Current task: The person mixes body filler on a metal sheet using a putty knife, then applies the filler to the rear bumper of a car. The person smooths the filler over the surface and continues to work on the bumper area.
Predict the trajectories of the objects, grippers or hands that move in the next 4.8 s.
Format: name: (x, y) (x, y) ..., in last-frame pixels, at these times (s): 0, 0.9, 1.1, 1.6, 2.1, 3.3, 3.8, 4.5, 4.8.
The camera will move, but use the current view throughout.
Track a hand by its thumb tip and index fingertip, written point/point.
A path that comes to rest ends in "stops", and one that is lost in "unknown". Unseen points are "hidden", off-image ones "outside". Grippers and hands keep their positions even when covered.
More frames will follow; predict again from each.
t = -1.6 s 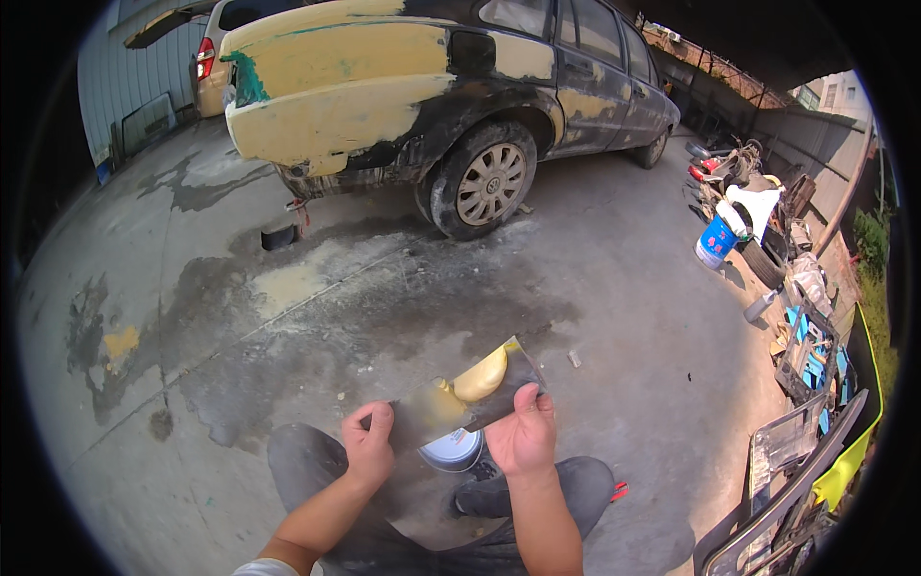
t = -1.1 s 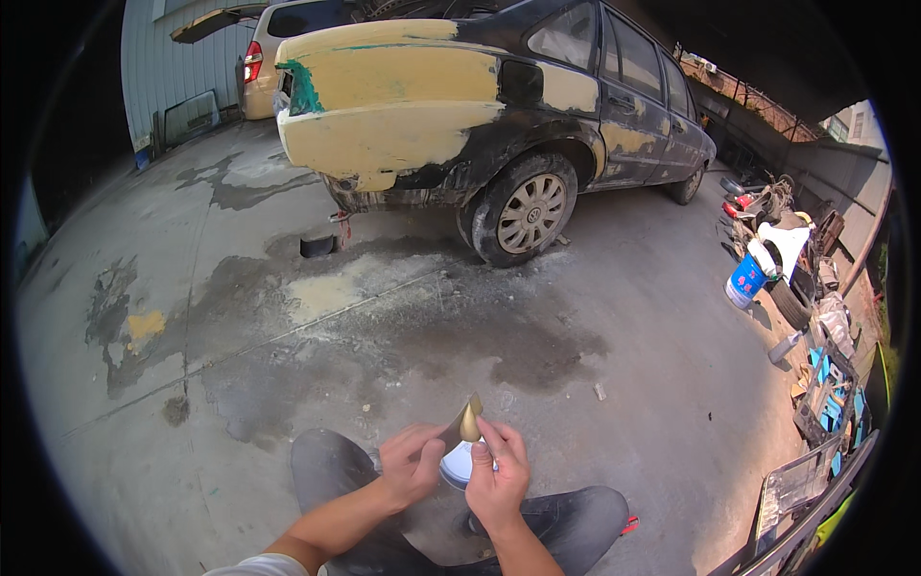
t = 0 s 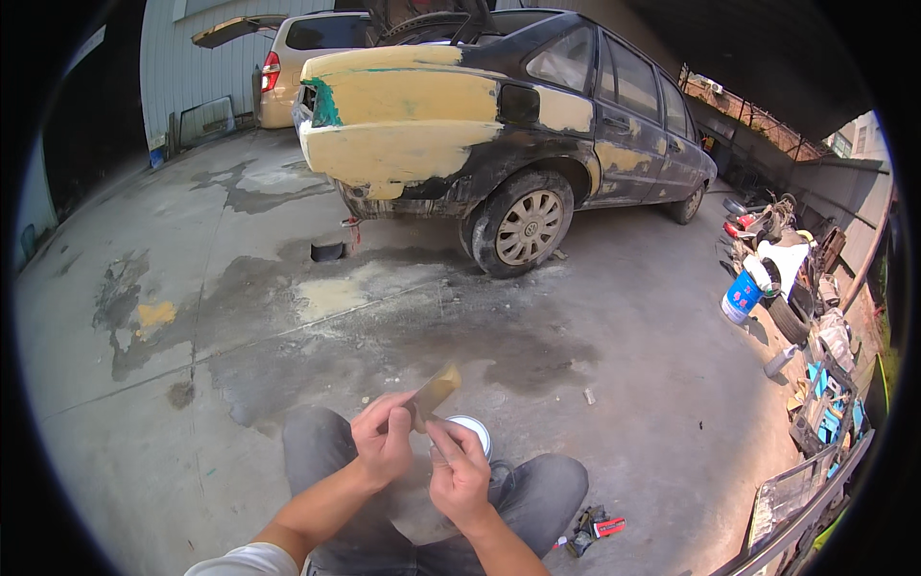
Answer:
shiny metal scraper sheet: (432, 393) (394, 327) (366, 312) (361, 293) (313, 275) (304, 265) (301, 258) (317, 270) (303, 257)
dark putty spreader blade: (430, 428) (393, 354) (416, 328) (419, 312) (367, 275) (329, 262) (294, 281) (321, 270) (328, 274)
left hand: (403, 407)/(410, 393) (371, 339)/(379, 336) (342, 322)/(354, 317) (340, 295)/(353, 294) (290, 268)/(303, 269) (284, 257)/(293, 263) (280, 262)/(288, 261) (298, 268)/(305, 268) (282, 260)/(292, 260)
right hand: (436, 443)/(432, 424) (395, 371)/(392, 350) (426, 333)/(427, 316) (411, 326)/(415, 307) (372, 283)/(385, 263) (331, 267)/(333, 255) (304, 286)/(303, 270) (322, 282)/(321, 262) (330, 277)/(334, 265)

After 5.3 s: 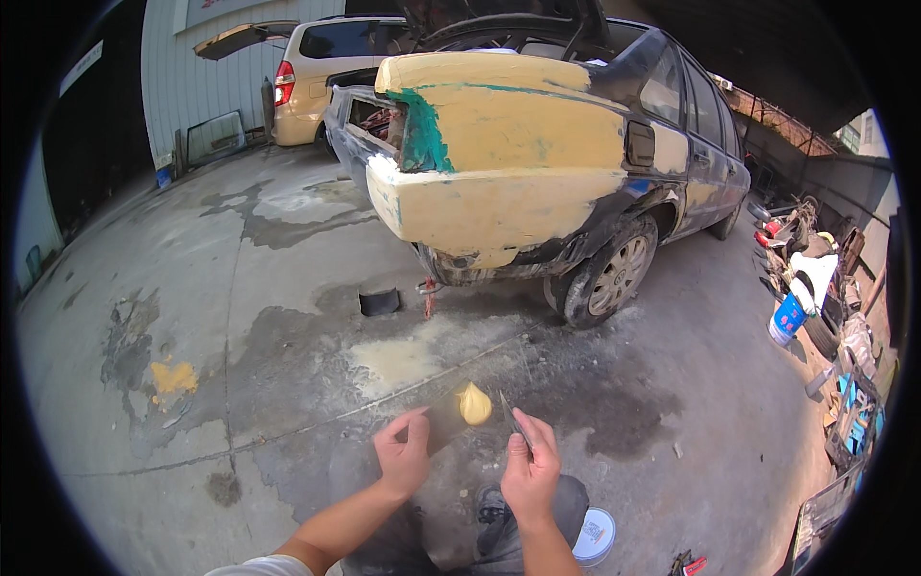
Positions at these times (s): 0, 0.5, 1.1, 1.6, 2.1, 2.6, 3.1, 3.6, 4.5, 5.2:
shiny metal scraper sheet: (453, 413) (450, 427) (467, 427) (454, 436) (453, 416) (435, 418) (434, 423) (451, 422) (444, 420) (458, 441)
dark putty spreader blade: (514, 420) (540, 409) (479, 438) (505, 438) (449, 451) (499, 434) (493, 437) (511, 430) (500, 435) (532, 418)
left hand: (425, 420)/(431, 415) (412, 429)/(423, 422) (451, 438)/(455, 424) (416, 424)/(430, 423) (424, 435)/(430, 417) (401, 417)/(416, 421) (400, 430)/(410, 417) (419, 425)/(426, 417) (409, 418)/(424, 417) (410, 427)/(423, 427)
right hand: (506, 437)/(506, 416) (555, 419)/(550, 392) (478, 455)/(477, 435) (509, 443)/(505, 419) (461, 464)/(461, 444) (499, 445)/(497, 426) (495, 445)/(495, 421) (510, 442)/(509, 422) (504, 445)/(502, 426) (545, 428)/(539, 395)

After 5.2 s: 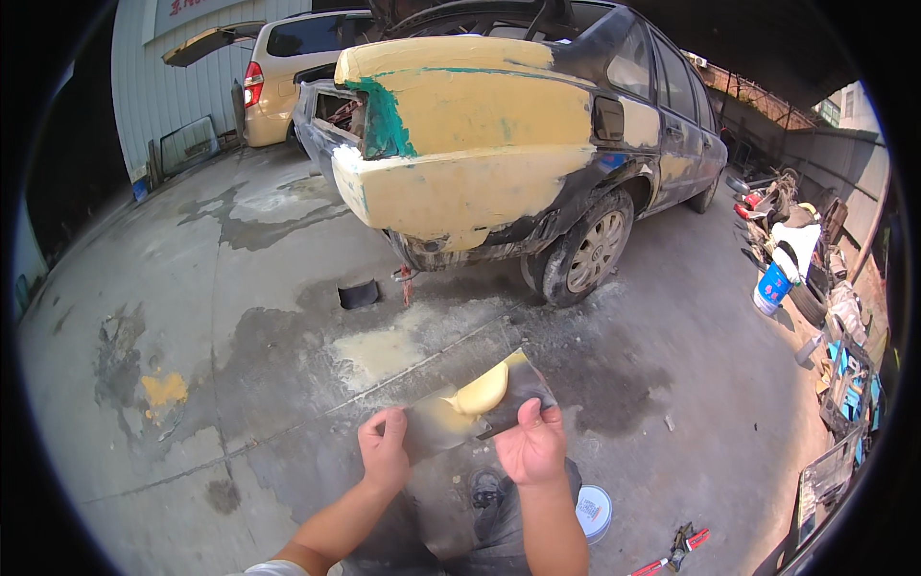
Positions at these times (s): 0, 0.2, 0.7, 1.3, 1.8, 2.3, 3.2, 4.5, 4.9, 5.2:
shiny metal scraper sheet: (437, 423) (423, 407) (413, 398) (447, 407) (440, 420) (445, 413) (425, 404) (483, 463) (439, 410) (454, 415)
dark putty spreader blade: (508, 395) (483, 411) (452, 434) (479, 409) (519, 385) (477, 415) (489, 421) (502, 412) (514, 426) (467, 430)
left hand: (388, 412)/(402, 412) (385, 402)/(398, 404) (380, 414)/(388, 399) (422, 417)/(427, 405) (387, 411)/(401, 411) (419, 428)/(423, 416) (387, 403)/(398, 398) (451, 434)/(470, 445) (391, 398)/(413, 402) (419, 432)/(428, 419)
right hand: (521, 404)/(513, 371) (487, 424)/(481, 402) (455, 442)/(448, 423) (477, 424)/(477, 403) (549, 394)/(537, 368) (471, 425)/(471, 400) (488, 431)/(479, 405) (509, 395)/(491, 388) (528, 413)/(531, 398) (451, 449)/(447, 426)

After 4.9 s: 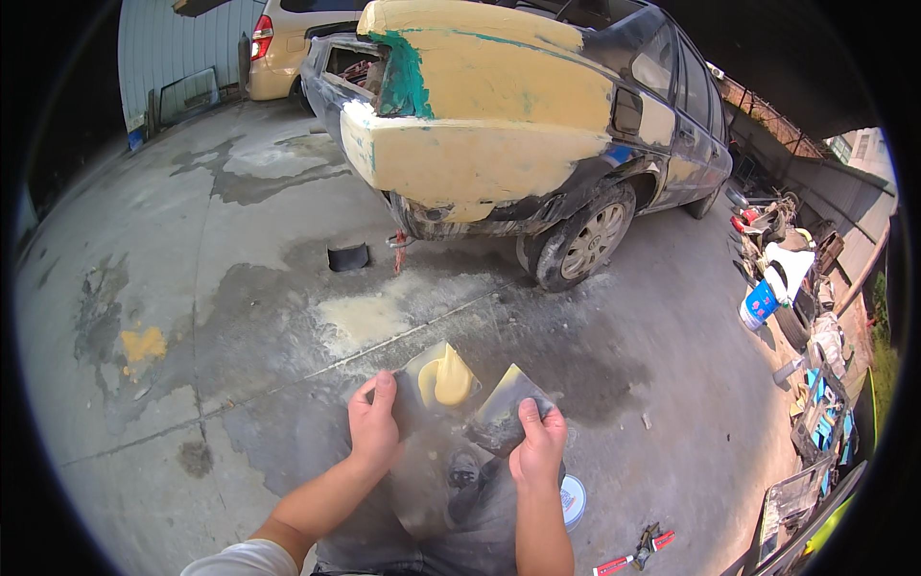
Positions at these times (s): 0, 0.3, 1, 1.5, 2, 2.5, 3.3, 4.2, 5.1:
dark putty spreader blade: (508, 410) (463, 412) (472, 405) (417, 422) (475, 400) (422, 426) (449, 410) (440, 409) (457, 399)
left hand: (383, 371)/(406, 377) (412, 410)/(421, 396) (372, 380)/(390, 379) (384, 397)/(393, 382) (374, 385)/(386, 383) (390, 398)/(398, 384) (404, 402)/(412, 388) (405, 401)/(412, 389) (389, 404)/(399, 389)
right hand: (524, 399)/(526, 382) (443, 430)/(444, 406) (475, 410)/(472, 392) (423, 434)/(420, 413) (479, 408)/(476, 389) (425, 432)/(424, 411) (442, 428)/(437, 407) (438, 421)/(437, 400) (454, 417)/(455, 391)

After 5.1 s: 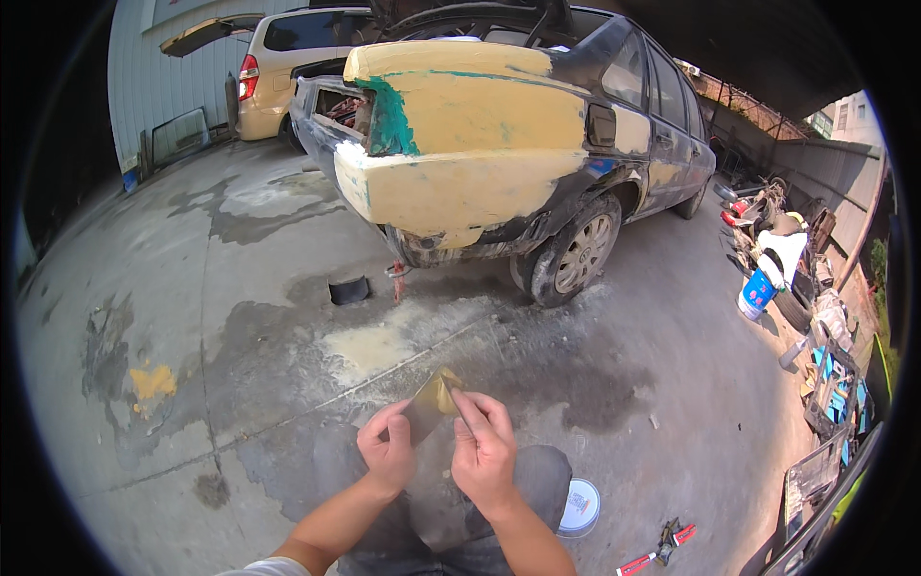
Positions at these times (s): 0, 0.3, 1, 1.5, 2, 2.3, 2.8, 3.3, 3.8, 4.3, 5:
shiny metal scraper sheet: (430, 403) (408, 390) (440, 401) (426, 415) (464, 456) (408, 385) (417, 372) (424, 386) (433, 253) (425, 253) (445, 204)
dark putty spreader blade: (460, 405) (417, 435) (470, 398) (513, 371) (489, 395) (481, 420) (434, 406) (472, 359) (462, 260) (485, 193) (463, 234)
left hand: (399, 414)/(407, 402) (373, 412)/(382, 395) (415, 420)/(420, 407) (380, 412)/(395, 408) (429, 418)/(454, 435) (353, 372)/(388, 374) (369, 395)/(393, 380) (371, 381)/(388, 376) (399, 269)/(413, 263) (381, 254)/(392, 258) (423, 217)/(425, 213)
right hand: (459, 422)/(458, 397) (425, 445)/(415, 424) (466, 411)/(466, 388) (547, 380)/(533, 350) (496, 382)/(479, 372) (483, 408)/(484, 390) (446, 441)/(412, 414) (476, 371)/(467, 338) (467, 296)/(444, 263) (496, 199)/(485, 186) (471, 263)/(445, 233)

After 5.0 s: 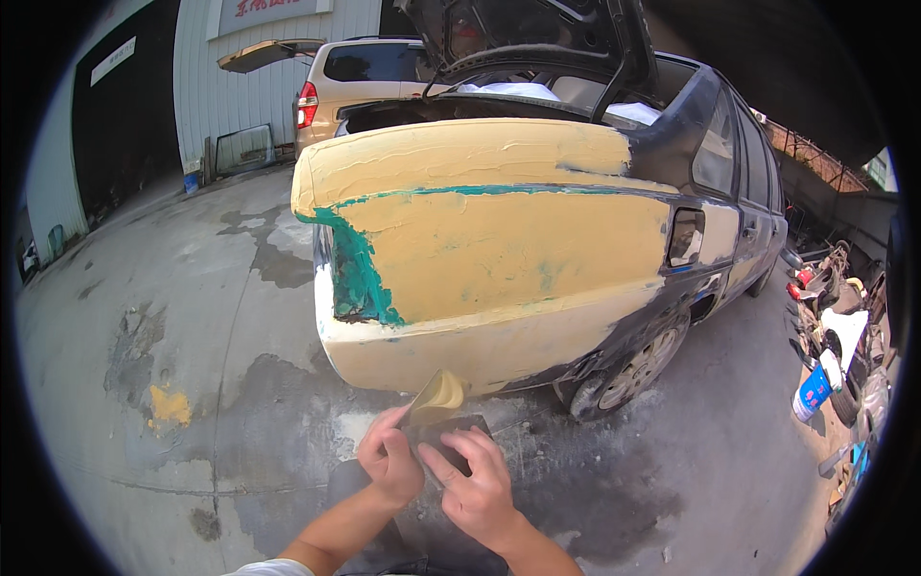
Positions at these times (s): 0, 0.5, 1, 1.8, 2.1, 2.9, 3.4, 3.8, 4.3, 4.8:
shiny metal scraper sheet: (432, 403) (342, 407) (337, 406) (333, 405) (331, 405) (340, 406) (343, 407) (349, 408) (362, 411) (376, 412)
dark putty spreader blade: (452, 444) (446, 236) (426, 267) (365, 237) (363, 231) (485, 219) (519, 217) (557, 213) (584, 216) (608, 225)
left hand: (390, 432)/(405, 407) (290, 420)/(317, 401) (286, 417)/(316, 401) unknown
right hand: (456, 477)/(422, 450) (446, 271)/(406, 232) (422, 298)/(390, 265) (353, 272)/(328, 239) (347, 263)/(328, 231) (493, 251)/(458, 215) (530, 252)/(494, 213) (565, 241)/(538, 208) (593, 243)/(567, 209) (611, 252)/(591, 220)

